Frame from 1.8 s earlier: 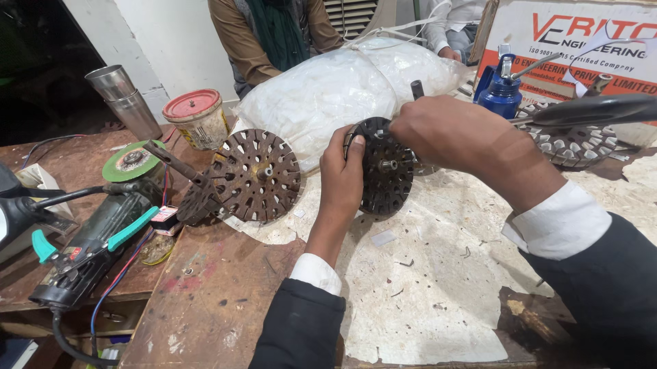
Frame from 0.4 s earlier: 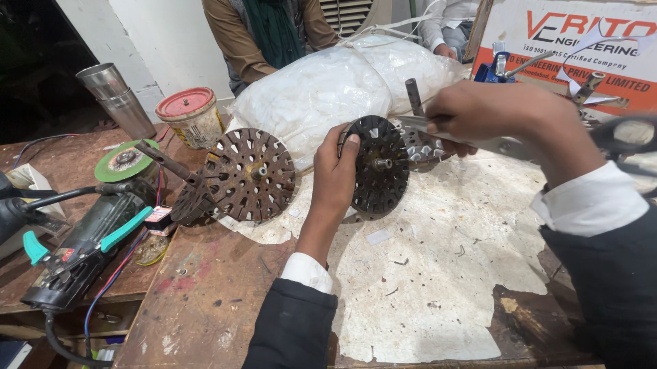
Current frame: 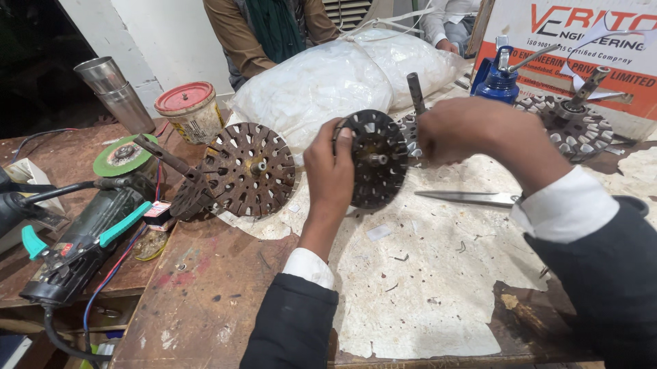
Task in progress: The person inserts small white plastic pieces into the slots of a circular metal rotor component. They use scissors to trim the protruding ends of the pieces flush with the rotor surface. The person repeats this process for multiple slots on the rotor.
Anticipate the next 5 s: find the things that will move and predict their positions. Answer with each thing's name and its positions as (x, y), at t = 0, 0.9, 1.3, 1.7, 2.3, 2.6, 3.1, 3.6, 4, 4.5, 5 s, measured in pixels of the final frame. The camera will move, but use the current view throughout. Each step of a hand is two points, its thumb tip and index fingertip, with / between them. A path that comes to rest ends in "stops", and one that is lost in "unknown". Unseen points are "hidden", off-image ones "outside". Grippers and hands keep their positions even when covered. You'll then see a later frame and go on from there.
black slotted metal rotor: (374, 160) (358, 156) (363, 156) stops
small white plastic piece: (379, 233) (359, 144) (362, 125) (359, 120) (358, 118) (359, 120) (352, 125) (348, 126) (370, 115) (360, 123) (364, 125)
left hand: (344, 128)/(346, 122) (334, 116)/(334, 117) (358, 130)/(356, 126) (358, 131)/(347, 119) (357, 126)/(349, 115) (354, 128)/(351, 120) (346, 127)/(347, 120) (348, 128)/(348, 124) (334, 126)/(321, 111) (349, 132)/(350, 135) (356, 132)/(354, 134)
right hand: (436, 169)/(438, 172) (368, 144)/(355, 134) (369, 127)/(359, 115) (367, 117)/(367, 115) (366, 120)/(365, 107) (369, 121)/(367, 113) (360, 137)/(357, 122) (359, 144)/(353, 129) (373, 119)/(373, 108) (368, 126)/(365, 117) (368, 124)/(366, 116)

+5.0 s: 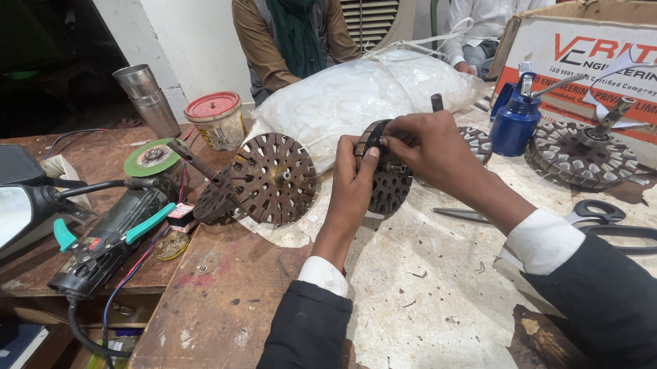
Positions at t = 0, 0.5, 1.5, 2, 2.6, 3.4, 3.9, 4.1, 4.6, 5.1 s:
small white plastic piece: (383, 141) (378, 143) (369, 146) (366, 148) hidden hidden hidden hidden hidden hidden
left hand: (374, 147)/(373, 149) (376, 149)/(375, 150) (382, 152)/(362, 146) (374, 150)/(359, 152) (378, 155)/(359, 143) (366, 140)/(361, 149) (366, 136)/(364, 139) (341, 142)/(363, 143) (356, 141)/(365, 141) (354, 142)/(366, 143)
right hand: (387, 140)/(386, 132) (390, 143)/(390, 135) (375, 181)/(362, 121) (374, 181)/(363, 121) (375, 179)/(363, 118) (371, 183)/(363, 120) (373, 181)/(365, 121) (379, 169)/(363, 127) (378, 145)/(367, 128) (380, 146)/(369, 127)

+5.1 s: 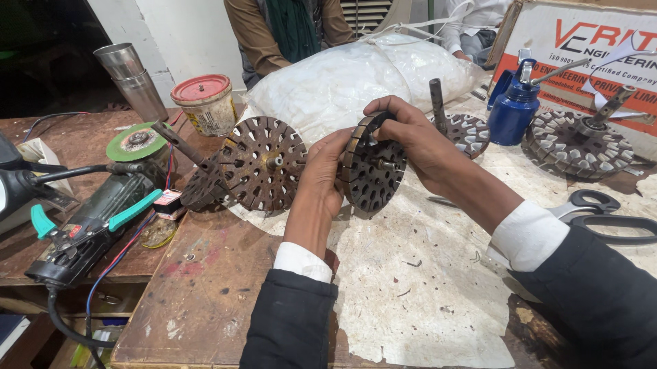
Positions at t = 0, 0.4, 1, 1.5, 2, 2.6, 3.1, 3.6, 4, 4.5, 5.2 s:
black slotted metal rotor: (375, 162) (376, 162) (375, 162) (371, 163) (373, 160) (374, 160) (377, 162) (377, 160) (381, 156) (402, 174) (420, 162)
rusty slotted metal rotor: (264, 164) (264, 164) (264, 164) (264, 164) (264, 164) (264, 164) (264, 164) (264, 164) (264, 164) (264, 164) (248, 172)
left hand: (348, 129)/(361, 131) (353, 128)/(365, 133) (352, 128)/(361, 131) (347, 128)/(361, 132) (340, 121)/(356, 123) (327, 112)/(356, 129) (336, 107)/(361, 139) (331, 111)/(357, 134) (366, 124)/(360, 135) (359, 114)/(378, 126) (314, 167)/(296, 151)
right hand: (375, 134)/(365, 114) (377, 133)/(366, 115) (376, 135)/(363, 111) (382, 148)/(363, 112) (372, 131)/(360, 109) (370, 129)/(357, 109) (375, 128)/(363, 111) (381, 121)/(364, 111) (378, 112)/(363, 101) (392, 105)/(395, 128) (437, 85)/(446, 104)

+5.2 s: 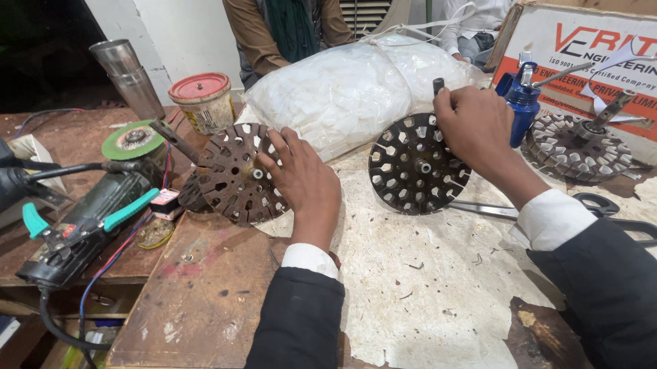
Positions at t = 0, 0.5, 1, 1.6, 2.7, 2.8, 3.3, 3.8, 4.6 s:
rusty slotted metal rotor: (246, 172) (252, 168) (257, 164) (246, 168) stops
small white plastic piece: hidden hidden hidden hidden hidden hidden (314, 146) (324, 167) (342, 200)
left hand: (313, 168)/(295, 152) (316, 164)/(311, 159) (331, 150)/(310, 131) (309, 140)/(303, 131) (304, 153)/(297, 132) (303, 144)/(298, 129) (315, 122)/(318, 125) (379, 172)/(382, 164) (313, 142)/(293, 130)
right hand: (437, 87)/(445, 106) (408, 89)/(413, 88) (374, 138)/(393, 126) (376, 138)/(393, 127) (371, 140)/(392, 130) (370, 141)/(391, 129) (383, 133)/(401, 127) (390, 132)/(404, 126) (387, 131)/(406, 130)

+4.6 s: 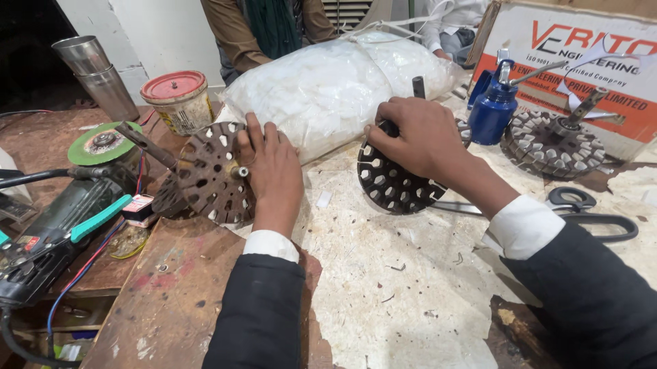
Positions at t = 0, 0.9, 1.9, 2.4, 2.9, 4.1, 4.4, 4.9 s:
rusty slotted metal rotor: (223, 173) (230, 165) (229, 164) (227, 166) (233, 162) (220, 174) stops
left hand: (296, 142)/(275, 129) (295, 153)/(294, 143) (308, 141)/(311, 143) (314, 135)/(311, 134) (356, 149)/(361, 152) (289, 153)/(274, 135) (298, 159)/(288, 145) (305, 155)/(299, 150)

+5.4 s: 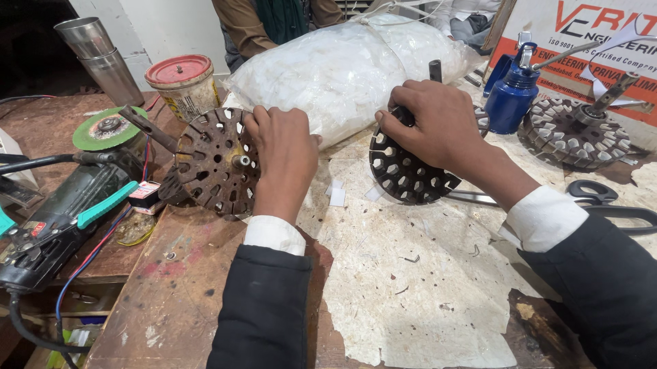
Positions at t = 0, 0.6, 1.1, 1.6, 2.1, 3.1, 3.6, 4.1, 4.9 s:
small white plastic piece: hidden hidden (356, 188) (358, 184) (353, 179) (398, 109) (382, 105) (383, 112) (394, 114)
left hand: (314, 139)/(300, 138) (365, 163)/(362, 159) (361, 186)/(364, 158) (358, 177)/(351, 172) (356, 176)/(350, 172) (398, 119)/(394, 101) (378, 112)/(378, 100) (377, 116)/(381, 108) (387, 114)/(389, 113)
right hand: (380, 116)/(400, 116) (381, 117)/(401, 115) (382, 116)/(401, 115) (381, 116)/(401, 115) (380, 116)/(400, 115) (397, 91)/(397, 87) (390, 121)/(394, 117) (396, 114)/(393, 104) (403, 112)/(400, 106)

